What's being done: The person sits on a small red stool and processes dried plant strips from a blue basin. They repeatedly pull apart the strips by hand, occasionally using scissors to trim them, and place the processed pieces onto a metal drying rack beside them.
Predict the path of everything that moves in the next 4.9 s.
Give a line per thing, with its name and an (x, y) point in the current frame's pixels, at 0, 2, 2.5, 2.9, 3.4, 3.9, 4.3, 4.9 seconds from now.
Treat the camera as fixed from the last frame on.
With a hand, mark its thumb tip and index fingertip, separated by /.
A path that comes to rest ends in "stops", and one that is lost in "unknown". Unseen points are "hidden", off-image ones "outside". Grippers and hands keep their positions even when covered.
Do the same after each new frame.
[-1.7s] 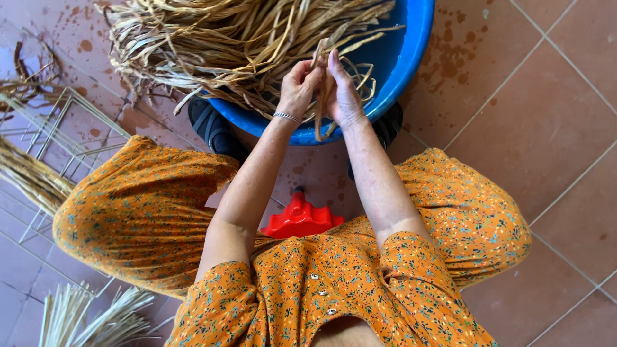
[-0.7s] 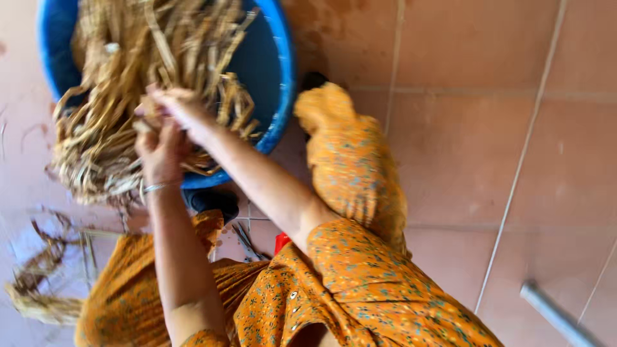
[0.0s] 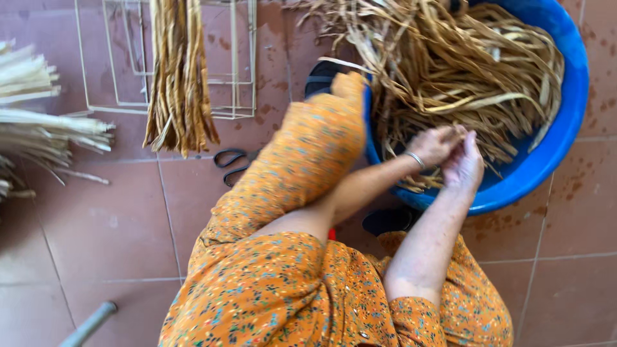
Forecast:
black scissors: (241, 166) (241, 166) (241, 166) (241, 166) (241, 166) (322, 178) (341, 179) (358, 215)
thick bundle of dried plant strips: (443, 154) (400, 151) (398, 143) (391, 142) (384, 142) (391, 129) (386, 127) (409, 126)
left hand: (473, 129)/(467, 125) (424, 128)/(419, 130) (413, 116)/(409, 119) unknown
right hand: (478, 129)/(464, 125) (261, 156)/(263, 146) (277, 159)/(279, 149) (345, 178)/(362, 169) (324, 162)/(330, 175) (318, 155)/(325, 167) (333, 171)/(343, 181) (350, 198)/(340, 205)

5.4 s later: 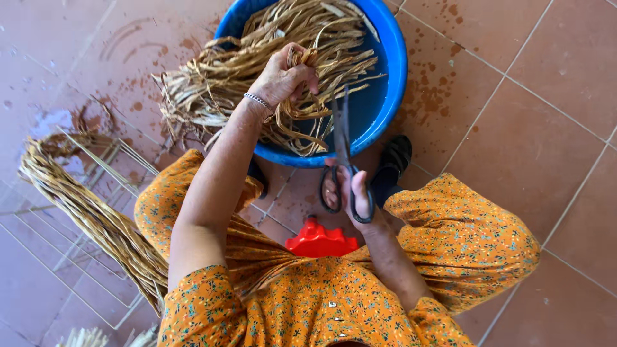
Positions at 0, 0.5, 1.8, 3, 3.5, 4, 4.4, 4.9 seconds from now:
black scissors: (344, 164) (357, 126) (419, 132) (393, 137) (376, 160) (357, 165) stops
thick bundle of dried plant strips: (301, 87) (323, 84) (396, 73) hidden (306, 87) (332, 93) (375, 65) (383, 65)
left hand: (310, 72)/(309, 62) (334, 74)/(334, 67) (420, 76)/(413, 78) unknown
right hand: (365, 177)/(328, 164) (363, 138)/(339, 124) (419, 145)/(404, 124) (382, 135)/(395, 137) (384, 154)/(387, 152) (325, 76)/(328, 55) outside/(407, 1) outside/(429, 4)

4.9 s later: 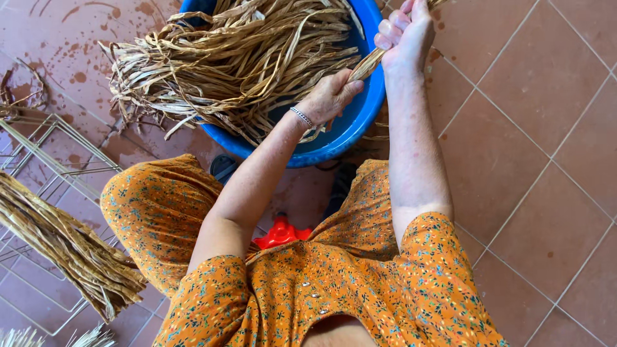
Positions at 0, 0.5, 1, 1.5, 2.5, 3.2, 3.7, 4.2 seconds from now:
thick bundle of dried plant strips: (366, 66) (397, 87) (400, 90) (386, 87) outside outside (81, 206) (105, 236)
left hand: (359, 88)/(354, 93) (308, 124)/(300, 124) (286, 108)/(280, 111) (285, 129)/(282, 128) unknown
right hand: outside/(418, 9) (562, 19)/(530, 29) (567, 33)/(553, 50) (463, 14)/(445, 25) outside outside (140, 253)/(115, 262) (161, 209)/(150, 212)

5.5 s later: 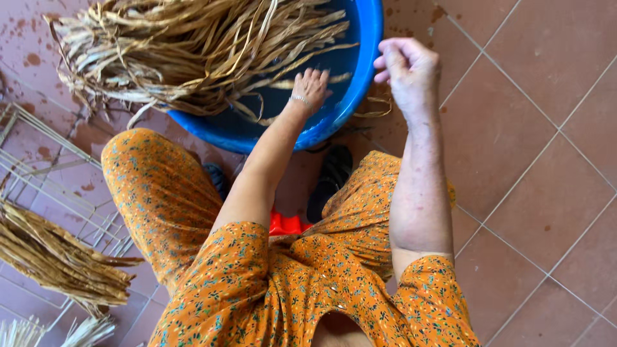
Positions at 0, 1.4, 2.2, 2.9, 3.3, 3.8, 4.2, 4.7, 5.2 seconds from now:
thin bunch of dried plant strips: (289, 85) (381, 75) (366, 57) (362, 89) (348, 72) (381, 68) (385, 68) (389, 73) (362, 80)
left hand: (335, 85)/(333, 66) (301, 107)/(297, 107) (249, 108)/(248, 93) (292, 64)/(295, 67) (345, 51)/(348, 67) (357, 87)/(353, 89) (303, 112)/(301, 109) (250, 105)/(248, 106) (272, 56)/(265, 38)
right hand: (387, 46)/(381, 47) (516, 10)/(507, 8) (555, 26)/(539, 28) (372, 23)/(371, 19) (357, 26)/(341, 30) (445, 3)/(431, 9) (529, 2)/(516, 10) (577, 23)/(554, 13) (403, 15)/(388, 13)

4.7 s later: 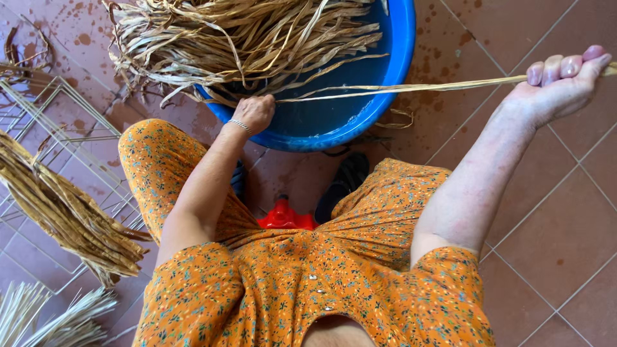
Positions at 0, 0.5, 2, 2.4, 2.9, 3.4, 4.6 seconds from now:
thin bunch of dried plant strips: (415, 88) (388, 91) (367, 66) (375, 84) (412, 67) (412, 85) (427, 99)
left hand: (276, 104)/(273, 105) (303, 61)/(298, 43) (295, 87)/(300, 77) (373, 47)/(373, 44) (397, 75)/(390, 78) (360, 117)/(355, 116) (264, 107)/(264, 104)
right hand: (606, 58)/(584, 46) (436, 33)/(421, 30) (395, 32)/(400, 25) (385, 34)/(375, 28) (446, 30)/(433, 33) (527, 30)/(516, 29) unknown

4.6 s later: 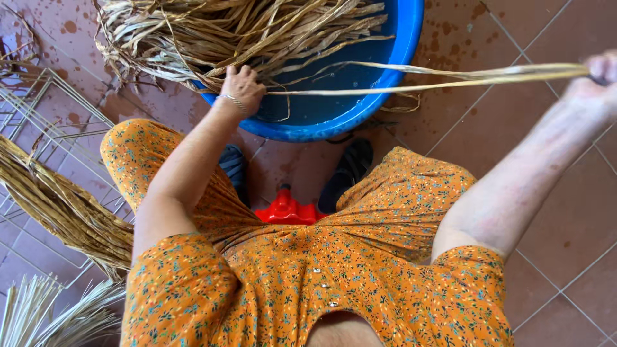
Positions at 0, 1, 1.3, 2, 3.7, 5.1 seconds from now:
thin bunch of dried plant strips: (434, 79) (349, 92) (369, 78) (380, 62) (431, 66) (369, 64)
left hand: (262, 93)/(262, 90) (317, 68)/(335, 54) (308, 101)/(329, 77) (375, 16)/(381, 1) (312, 97)/(311, 91) (332, 88)/(341, 71)

